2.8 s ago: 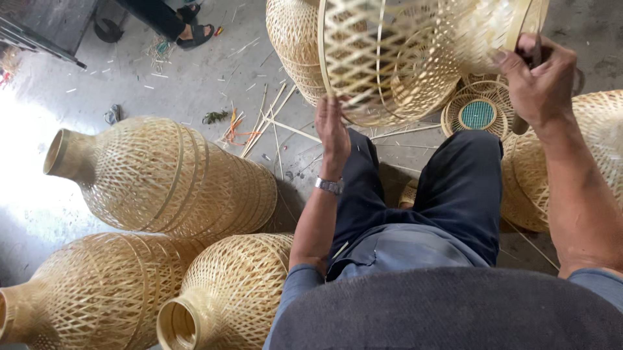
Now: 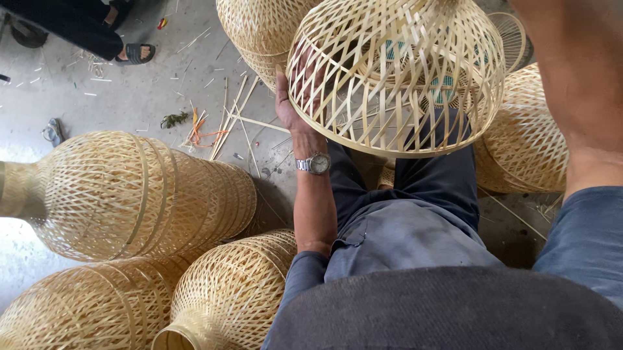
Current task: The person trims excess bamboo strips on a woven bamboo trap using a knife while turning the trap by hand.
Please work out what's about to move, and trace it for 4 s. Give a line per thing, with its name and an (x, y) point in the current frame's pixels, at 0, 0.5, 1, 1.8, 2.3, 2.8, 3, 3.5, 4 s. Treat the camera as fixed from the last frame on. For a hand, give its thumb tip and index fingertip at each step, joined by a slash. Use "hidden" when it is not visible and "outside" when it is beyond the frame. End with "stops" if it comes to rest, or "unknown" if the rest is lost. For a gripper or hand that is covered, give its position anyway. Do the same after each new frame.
woven bamboo trap: (397, 66) (370, 52) (347, 50) (380, 57) (386, 71) (373, 73) (377, 67) (374, 62) (377, 57)
wooden-handled knife: hidden hidden hidden (496, 83) (515, 115) (507, 88) (507, 90) (504, 90) (488, 93)
left hand: (277, 75)/(297, 55) (258, 67)/(277, 39) (261, 72)/(278, 58) (285, 100)/(311, 92) (282, 116)/(319, 87) (292, 128)/(321, 98) (308, 113)/(312, 96) (313, 123)/(313, 104) (305, 116)/(314, 111)

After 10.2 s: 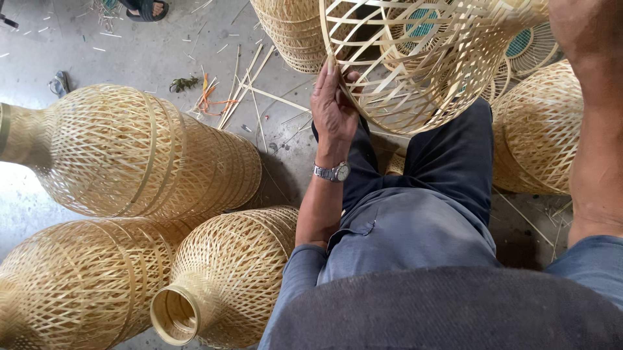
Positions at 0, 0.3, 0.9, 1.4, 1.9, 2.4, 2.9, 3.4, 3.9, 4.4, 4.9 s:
woven bamboo trap: (419, 51) (425, 53) (420, 55) (428, 55) (426, 54) (433, 38) (435, 44) (435, 47) (443, 48) (454, 46) (450, 49)
wooden-handled knife: hidden hidden hidden hidden hidden (554, 77) (562, 65) (560, 62) (567, 65) (575, 65) (568, 69)
left hand: (329, 72)/(333, 55) (364, 82)/(320, 51) (363, 87)/(325, 60) (352, 101)/(342, 73) (342, 96)/(334, 72) (335, 84)/(339, 69) (340, 55)/(339, 32) (341, 63)/(349, 49) (361, 64)/(354, 38) (357, 89)/(346, 45) (354, 85)/(341, 51)
right hand: outside/(554, 4) outside/(557, 9) outside/(559, 20) outside/(553, 25) (573, 5)/(556, 33) (565, 10)/(556, 16) (553, 16)/(570, 48) (545, 24)/(562, 51) (558, 23)/(569, 50) (567, 28)/(579, 48) (560, 29)/(563, 57)

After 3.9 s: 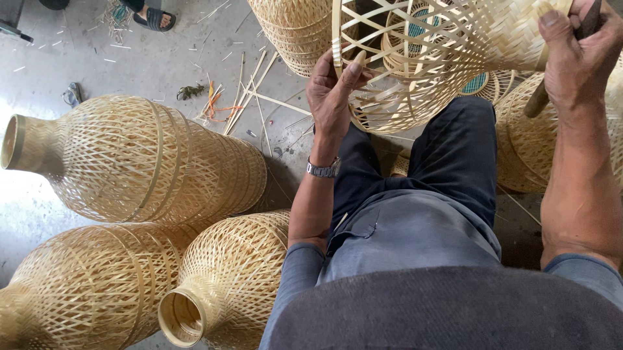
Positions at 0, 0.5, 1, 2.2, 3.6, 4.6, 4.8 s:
woven bamboo trap: (436, 49) (447, 46) (443, 50) (440, 51) (445, 53) stops
wooden-handled knife: (563, 60) (572, 60) (565, 65) (558, 66) (556, 72) (557, 77) (558, 77)
left hand: (355, 67)/(347, 42) (352, 92)/(339, 50) (349, 88)/(334, 55) (345, 84)/(344, 70) (345, 91)/(338, 64) (381, 98)/(353, 65) (387, 97)/(371, 65)
right hand: (551, 19)/(564, 45) (561, 24)/(575, 42) (554, 25)/(559, 52) (543, 35)/(539, 57) (537, 53)/(533, 64) (545, 51)/(539, 71) (543, 50)/(536, 69)

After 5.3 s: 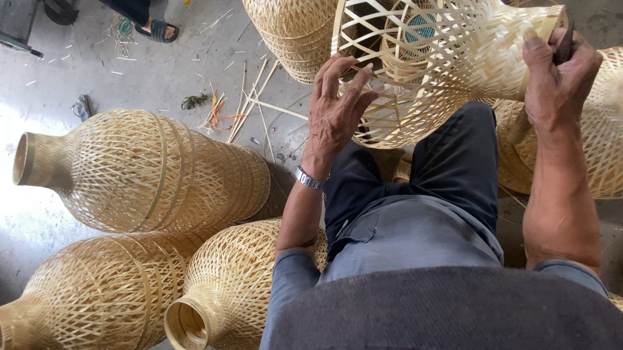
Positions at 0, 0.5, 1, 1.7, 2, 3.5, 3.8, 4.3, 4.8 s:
woven bamboo trap: (440, 58) (436, 56) (435, 54) (436, 48) (434, 46) (441, 32) stops
wooden-handled knife: (551, 74) (546, 72) (550, 72) (551, 69) (550, 77) (553, 60) stops
left hand: (378, 98)/(370, 71) (385, 92)/(355, 70) (327, 73)/(331, 55) (354, 75)/(336, 63) (353, 81)/(335, 66) (326, 51)/(321, 34) (320, 55)/(317, 39) (312, 62)/(313, 41) (331, 56)/(322, 39)
right hand: (531, 46)/(533, 75) (528, 50)/(527, 70) (530, 43)/(533, 68) (525, 56)/(526, 69) (531, 55)/(532, 79) (528, 45)/(532, 61) (529, 39)/(538, 69) (528, 37)/(533, 62) (526, 45)/(526, 63)

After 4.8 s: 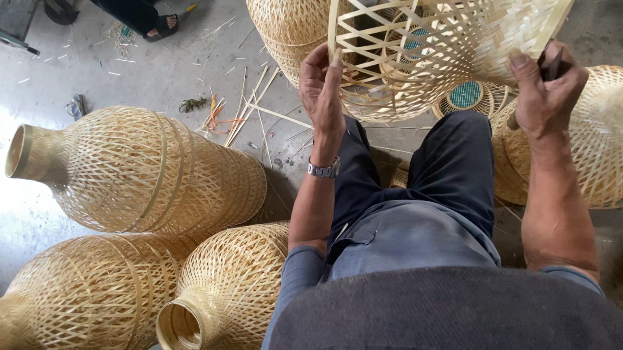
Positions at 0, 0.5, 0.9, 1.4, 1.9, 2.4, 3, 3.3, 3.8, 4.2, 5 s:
wooden-handled knife: (545, 76) (533, 83) (539, 80) (537, 79) (536, 81) (530, 84) (523, 80) (524, 80) (525, 85) (524, 81) (531, 81)
left hand: (335, 64)/(328, 48) (326, 68)/(326, 53) (333, 65)/(325, 54) (323, 82)/(320, 56) (325, 83)/(318, 65) (321, 90)/(317, 73) (335, 64)/(329, 56) (345, 63)/(329, 55) (335, 60)/(327, 46) (344, 60)/(333, 58) (337, 57)/(337, 53)
right hand: (521, 62)/(521, 78) (502, 71)/(519, 97) (513, 69)/(512, 82) (512, 72)/(514, 89) (508, 71)/(521, 98) (501, 75)/(521, 102) (498, 70)/(512, 91) (495, 68)/(509, 92) (496, 74)/(510, 94) (496, 68)/(510, 91) (501, 71)/(518, 86)

